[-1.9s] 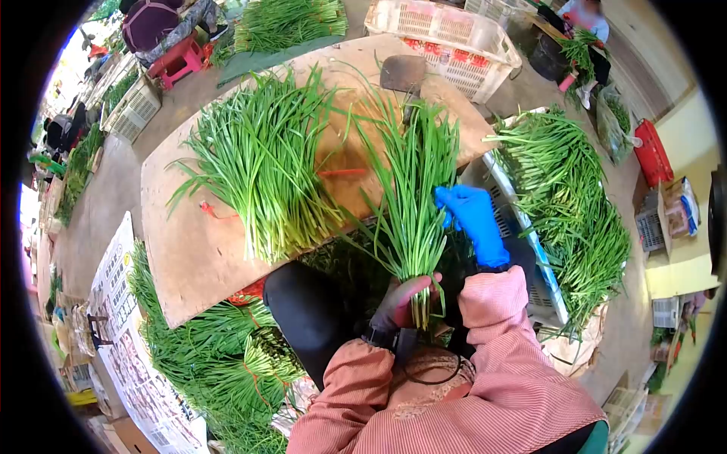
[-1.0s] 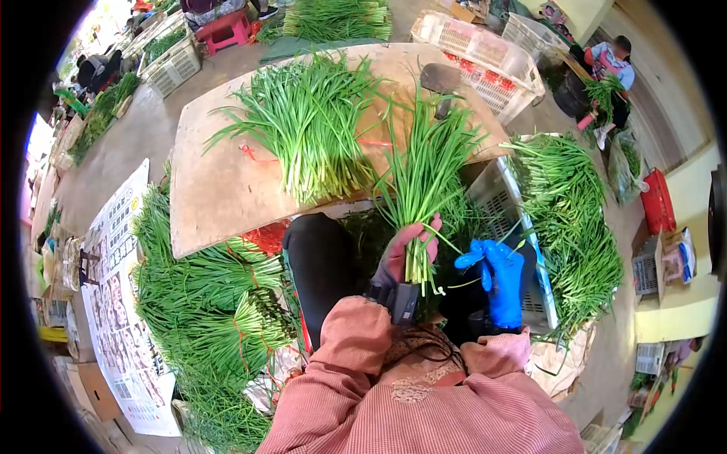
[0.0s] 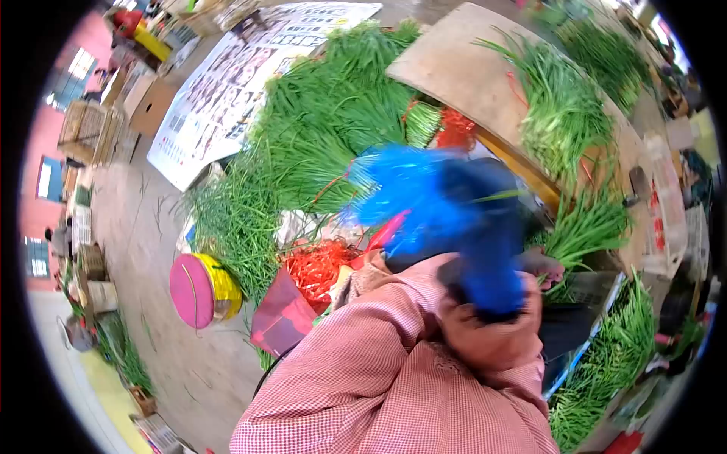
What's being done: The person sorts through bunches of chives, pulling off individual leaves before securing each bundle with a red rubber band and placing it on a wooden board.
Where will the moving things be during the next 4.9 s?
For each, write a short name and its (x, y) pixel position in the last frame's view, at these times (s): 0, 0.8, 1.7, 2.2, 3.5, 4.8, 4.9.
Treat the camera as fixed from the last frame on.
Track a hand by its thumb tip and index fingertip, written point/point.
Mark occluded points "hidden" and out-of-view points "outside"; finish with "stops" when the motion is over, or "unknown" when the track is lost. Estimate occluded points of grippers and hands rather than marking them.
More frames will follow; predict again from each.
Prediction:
bunch of green chives: (579, 233) (582, 230) (581, 251) (581, 250) (584, 246) (584, 251) (583, 253)
left hand: (525, 266)/(540, 255) (549, 279)/(550, 274) (542, 293)/(545, 295) (546, 303)/(551, 293) (549, 301)/(552, 296) (544, 305)/(546, 300) (544, 305)/(545, 301)
right hand: (422, 193)/(400, 158) (581, 284)/(573, 282) (568, 274)/(563, 270) (599, 288)/(590, 289) (611, 256)/(608, 250) (612, 250)/(605, 246) (621, 253)/(615, 250)

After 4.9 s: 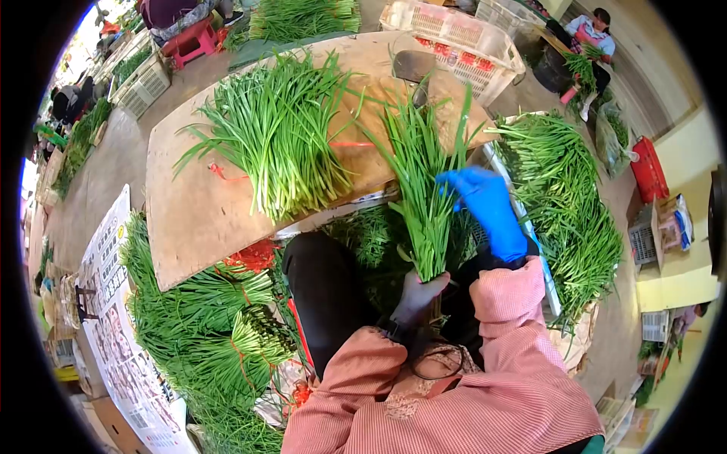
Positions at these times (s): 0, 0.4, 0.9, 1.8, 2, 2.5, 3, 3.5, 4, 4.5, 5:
bunch of green chives: (426, 199) (421, 200) (426, 208) (421, 209) (420, 209) (421, 201) (416, 196) (411, 196) (413, 197) (410, 194) (423, 206)
left hand: (447, 275)/(444, 270) (445, 274)/(444, 263) (444, 268)/(455, 252) (441, 266)/(448, 254) (442, 267)/(446, 255) (441, 268)/(442, 258) (437, 269)/(436, 255) (438, 271)/(435, 257) (439, 271)/(435, 255) (432, 267)/(429, 254) (437, 275)/(448, 261)
right hand: (452, 171)/(444, 174) (564, 87)/(541, 85) (507, 154)/(487, 156) (491, 174)/(475, 175) (461, 201)/(449, 196) (449, 239)/(437, 240) (510, 210)/(492, 213) (438, 173)/(435, 184) (444, 157)/(447, 172) (567, 95)/(555, 105) (532, 142)/(518, 153)

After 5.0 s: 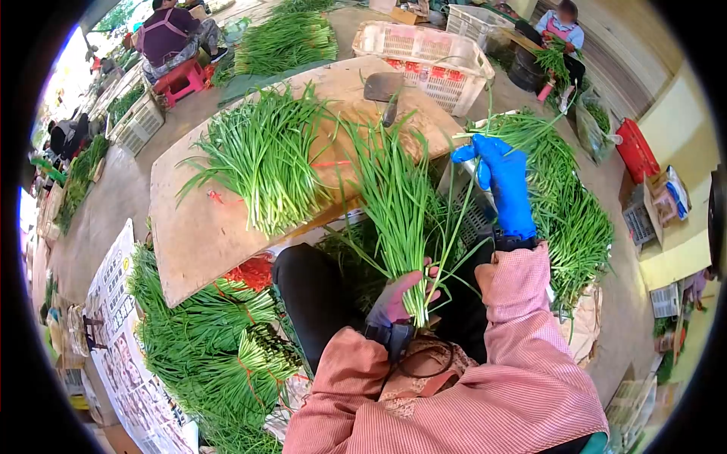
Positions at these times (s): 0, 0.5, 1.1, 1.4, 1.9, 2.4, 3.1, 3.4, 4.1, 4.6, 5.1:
bunch of green chives: (398, 210) (416, 222) (397, 215) (397, 212) (395, 209) (392, 210) (389, 211) (394, 214) (389, 213) (382, 207) (379, 205)
left hand: (417, 271)/(428, 258) (431, 288)/(436, 267) (423, 276)/(422, 263) (424, 278)/(420, 259) (423, 280)/(419, 262) (418, 279)/(413, 260) (414, 277)/(412, 260) (417, 277)/(416, 261) (412, 268)/(413, 260) (407, 263)/(403, 255) (401, 272)/(400, 264)
right hand: (479, 134)/(469, 147) (460, 136)/(451, 143) (421, 244)/(425, 251) (426, 246)/(427, 255) (435, 225)/(431, 233) (471, 200)/(469, 210) (476, 201)/(474, 212) (454, 211)/(448, 219) (438, 234)/(434, 248) (510, 205)/(504, 219) (449, 205)/(439, 216)

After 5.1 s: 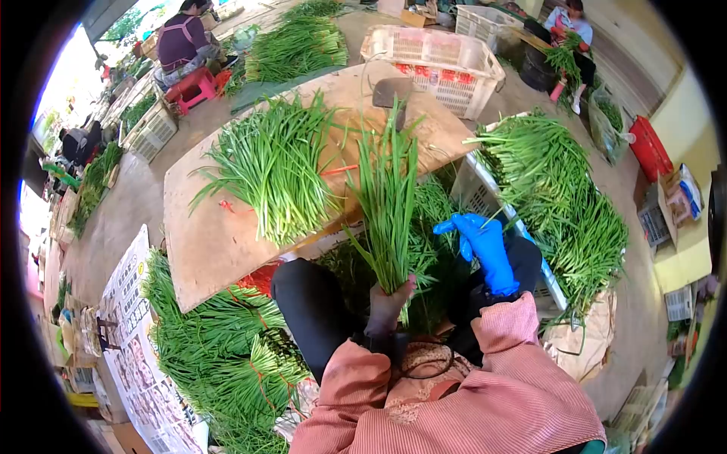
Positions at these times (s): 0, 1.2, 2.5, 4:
bunch of green chives: (387, 213) (385, 208) (410, 213) (400, 222)
right hand: (456, 214)/(446, 226) (389, 206)/(390, 215) (403, 261)/(406, 266) (416, 202)/(407, 206)

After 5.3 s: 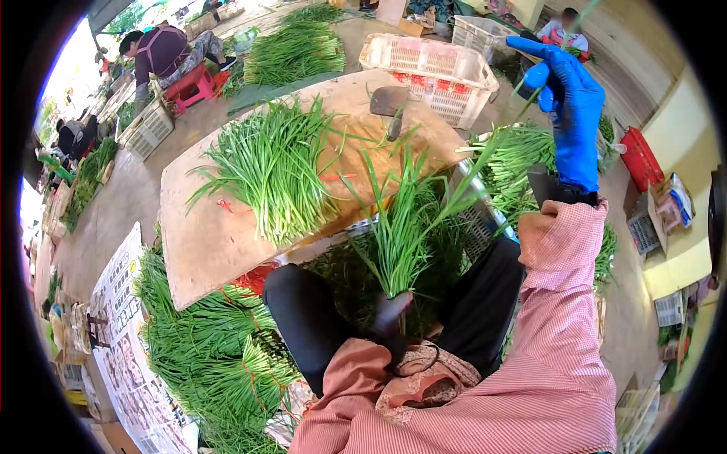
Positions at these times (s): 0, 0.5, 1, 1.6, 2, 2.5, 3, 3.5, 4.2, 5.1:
bunch of green chives: (401, 236) (407, 245) (405, 251) (414, 248) (407, 246) (406, 251) (403, 249) (407, 245) (386, 249) (384, 246)
single chive leaf: (534, 96) (529, 115) (528, 133) (540, 137) hidden hidden hidden hidden hidden hidden
left hand: (409, 291)/(407, 284) (419, 286)/(430, 281) (408, 293)/(424, 288) (418, 305)/(418, 289) (412, 304)/(413, 289) (411, 300)/(409, 286) (416, 296)/(413, 281) (423, 297)/(422, 280) (410, 280)/(405, 269) (408, 281)/(402, 271)
right hand: (555, 52)/(535, 46) (528, 120)/(501, 117) (520, 144)/(502, 136) (515, 157)/(505, 153) (521, 167)/(514, 169) (537, 164)/(529, 161) (322, 386)/(314, 373) (420, 281)/(426, 288) (466, 254)/(460, 261) (466, 258)/(462, 262)

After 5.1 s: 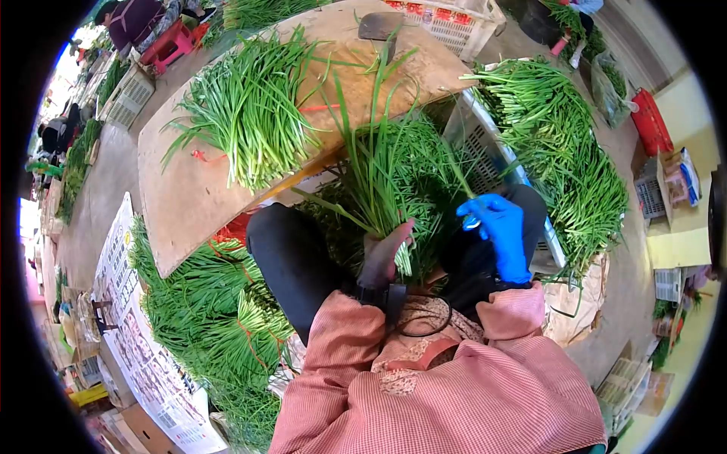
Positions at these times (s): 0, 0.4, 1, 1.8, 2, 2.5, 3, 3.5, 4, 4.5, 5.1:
bunch of green chives: (377, 184) (387, 186) (410, 175) (419, 178) (423, 178) (431, 168) (390, 159) (402, 151) (374, 129) (378, 135) (385, 136)
left hand: (406, 225)/(399, 212) (414, 230)/(411, 217) (426, 244)/(428, 230) (436, 242)/(434, 230) (441, 242)/(439, 231) (446, 234)/(447, 223) (412, 217)/(408, 197) (425, 215)/(421, 193) (404, 191)/(402, 175) (412, 203)/(411, 187) (419, 206)/(419, 195)
right hand: (473, 200)/(468, 205) (414, 246)/(414, 247) (451, 211)/(447, 196) (435, 224)/(432, 211) (444, 219)/(438, 202) (451, 204)/(446, 191) (476, 213)/(472, 210) (434, 199)/(426, 195) (436, 231)/(438, 236) (401, 112)/(402, 100) (418, 90)/(412, 89)

